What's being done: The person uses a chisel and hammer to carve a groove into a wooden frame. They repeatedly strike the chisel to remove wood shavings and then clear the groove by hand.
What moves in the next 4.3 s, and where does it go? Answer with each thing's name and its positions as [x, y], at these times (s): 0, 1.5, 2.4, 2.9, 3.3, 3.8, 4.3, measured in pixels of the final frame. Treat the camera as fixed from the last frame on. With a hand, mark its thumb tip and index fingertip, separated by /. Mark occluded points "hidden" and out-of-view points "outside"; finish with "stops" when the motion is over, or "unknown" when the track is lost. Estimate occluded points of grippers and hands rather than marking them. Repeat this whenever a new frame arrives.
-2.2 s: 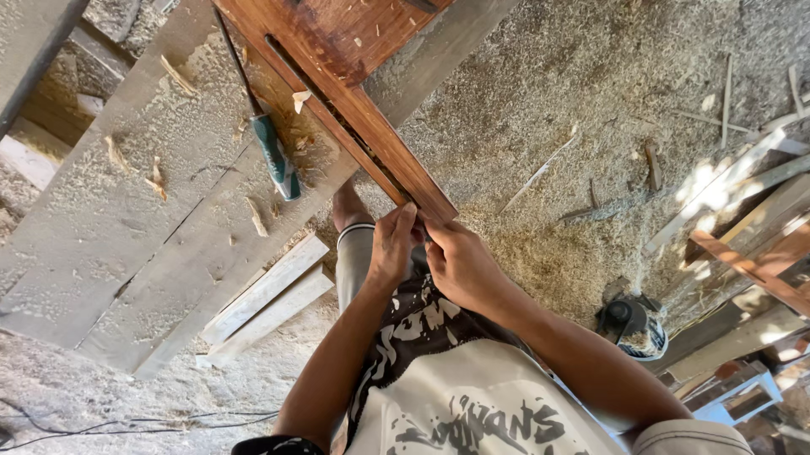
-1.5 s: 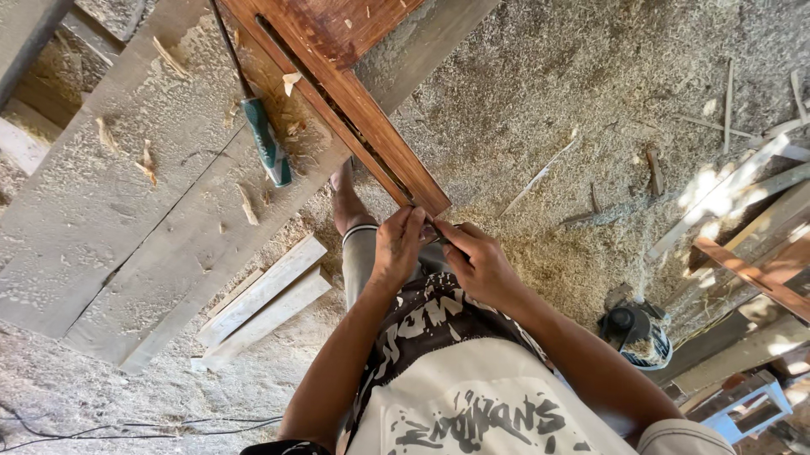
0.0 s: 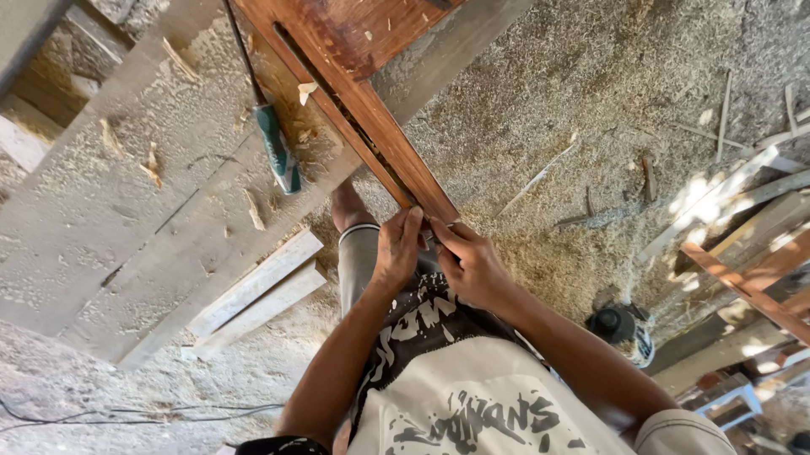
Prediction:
dark green-handled chisel: [428, 231] [421, 229] [409, 214] [420, 219] [409, 210] [435, 230] [500, 258]
left hand: [416, 207]/[426, 227] [409, 211]/[416, 215] [394, 190]/[409, 205] [399, 195]/[415, 211] [405, 198]/[398, 187] [411, 208]/[422, 219] [451, 258]/[451, 267]
right hand: [438, 248]/[428, 221] [432, 245]/[424, 216] [413, 231]/[412, 231] [425, 233]/[418, 208] [414, 217]/[403, 201] [448, 246]/[437, 223] [501, 289]/[504, 257]

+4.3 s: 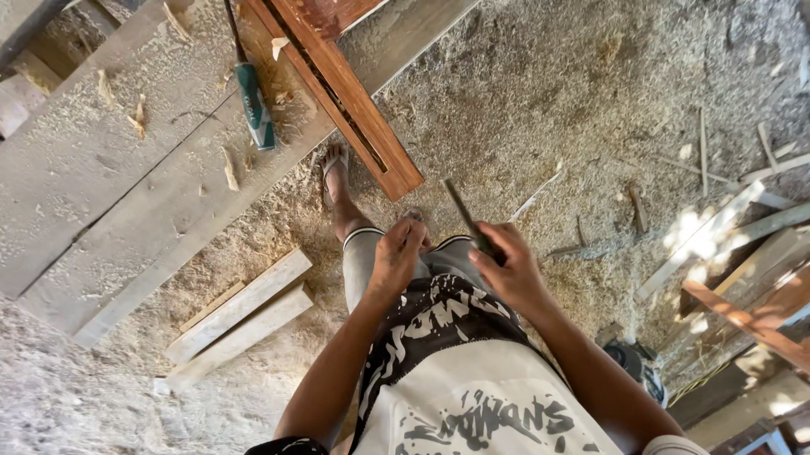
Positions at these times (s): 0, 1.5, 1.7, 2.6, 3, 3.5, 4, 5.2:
dark green-handled chisel: [471, 225] [413, 203] [418, 200] [349, 205] [326, 225] [296, 113] [286, 74] [286, 74]
left hand: [422, 223]/[423, 235] [418, 201]/[415, 186] [415, 191]/[412, 180] [357, 320]/[356, 327] [240, 311]/[247, 305] [285, 317]/[291, 315] [267, 277]/[275, 278] [328, 209]/[336, 219]
right hand: [472, 255]/[476, 226] [419, 219]/[413, 191] [420, 204]/[416, 179] [339, 216]/[330, 198] [301, 236]/[311, 213] [305, 142]/[309, 106] [298, 139]/[298, 127] [487, 44]/[483, 46]

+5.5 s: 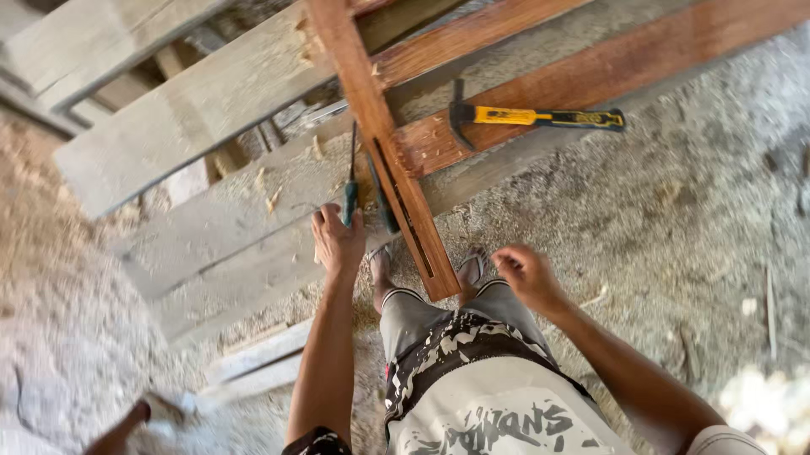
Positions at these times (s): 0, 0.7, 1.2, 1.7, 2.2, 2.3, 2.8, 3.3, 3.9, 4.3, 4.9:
teal and white-handled chisel: [352, 186] [374, 283] [449, 392] [456, 359] [459, 343] [463, 333] [460, 344] [438, 298] [424, 274] [442, 321] [442, 297]
left hand: [354, 213]/[337, 210] [378, 307]/[391, 300] [447, 404]/[447, 391] [468, 361]/[456, 349] [469, 325]/[459, 334] [469, 324]/[458, 331] [463, 325]/[448, 331] [454, 314]/[441, 315] [441, 254]/[446, 253] [456, 321]/[464, 300] [461, 302]/[450, 305]
right hand: [496, 263]/[494, 260] [379, 325]/[393, 289] [438, 412]/[454, 389] [453, 375]/[452, 368] [460, 359]/[461, 354] [460, 355]/[465, 337] [454, 351]/[456, 335] [438, 325]/[438, 331] [420, 272]/[415, 268] [440, 336]/[438, 331] [435, 315]/[428, 317]

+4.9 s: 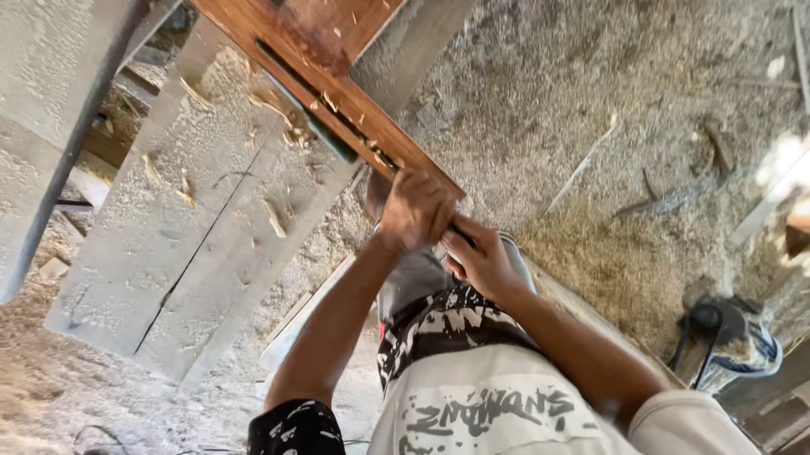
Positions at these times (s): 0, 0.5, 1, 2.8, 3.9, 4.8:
teal and white-handled chisel: [448, 225] [476, 268] [430, 221] [485, 274] [490, 254] [482, 276]
left hand: [473, 219]/[461, 228] [471, 215]/[462, 214] [449, 203]/[440, 205] [452, 268]/[457, 241] [506, 251]/[503, 239] [494, 241]/[483, 240]
right hand: [449, 249]/[441, 255] [468, 261]/[458, 257] [429, 228]/[425, 242] [503, 296]/[499, 264] [546, 258]/[554, 243] [540, 262]/[540, 257]

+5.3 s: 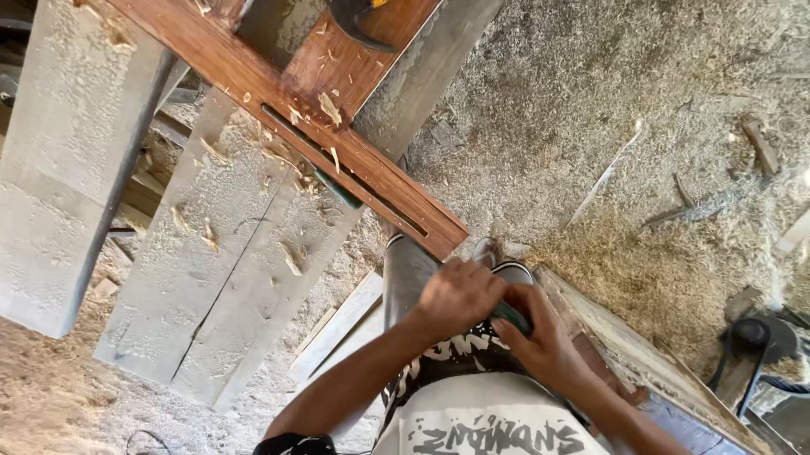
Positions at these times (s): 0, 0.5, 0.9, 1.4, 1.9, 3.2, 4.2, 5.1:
teal and white-handled chisel: [495, 307] [496, 308] [476, 303] [477, 297] [455, 256] [585, 292] [291, 295] [379, 287]
yellow and black claw hammer: [364, 10] [364, 10] [364, 10] [364, 10] [364, 10] [364, 10] outside [498, 188]
left hand: [487, 292]/[489, 284] [504, 299]/[499, 287] [490, 277]/[476, 279] [485, 257]/[471, 265] [474, 254]/[463, 243] [466, 289]/[460, 249] [323, 281]/[309, 278] [390, 257]/[391, 265]
right hand: [500, 321]/[505, 297] [500, 323]/[508, 310] [494, 318]/[500, 299] [533, 280]/[538, 259] [513, 266]/[517, 254] [611, 334]/[611, 291] outside [503, 163]/[467, 158]

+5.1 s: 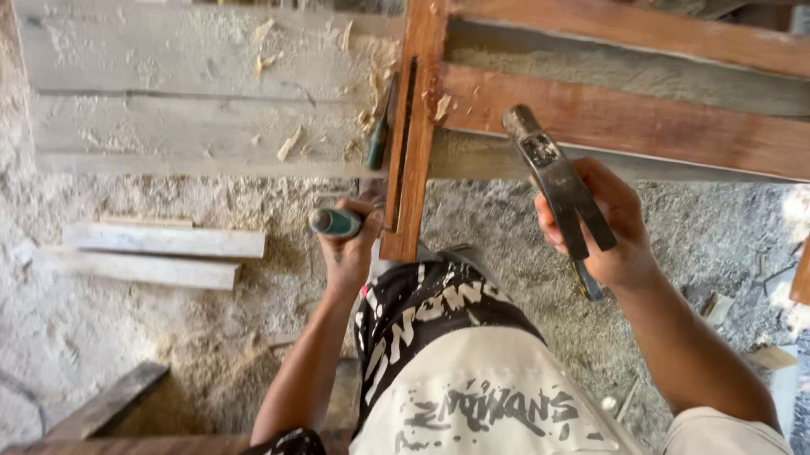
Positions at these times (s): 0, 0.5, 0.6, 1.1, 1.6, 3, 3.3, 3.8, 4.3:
teal and white-handled chisel: [347, 224] [349, 230] [350, 230] hidden hidden [344, 240] [366, 224] [373, 222] hidden
yellow and black claw hammer: [566, 209] [509, 197] [506, 199] [479, 242] [519, 230] [542, 164] [532, 211] [627, 296] [668, 187]
left hand: [377, 216]/[372, 220] [382, 222]/[379, 227] [383, 222]/[380, 227] [403, 229]/[404, 230] [415, 244]/[415, 245] [376, 214]/[371, 221] [384, 220]/[378, 216] [395, 232]/[376, 220] unknown
right hand: [571, 205]/[549, 190] [523, 224]/[506, 198] [511, 224]/[496, 198] [412, 270]/[397, 221] [417, 300]/[392, 234] [536, 211]/[517, 186] [505, 214]/[509, 212] [623, 252]/[614, 262] [665, 148]/[672, 154]

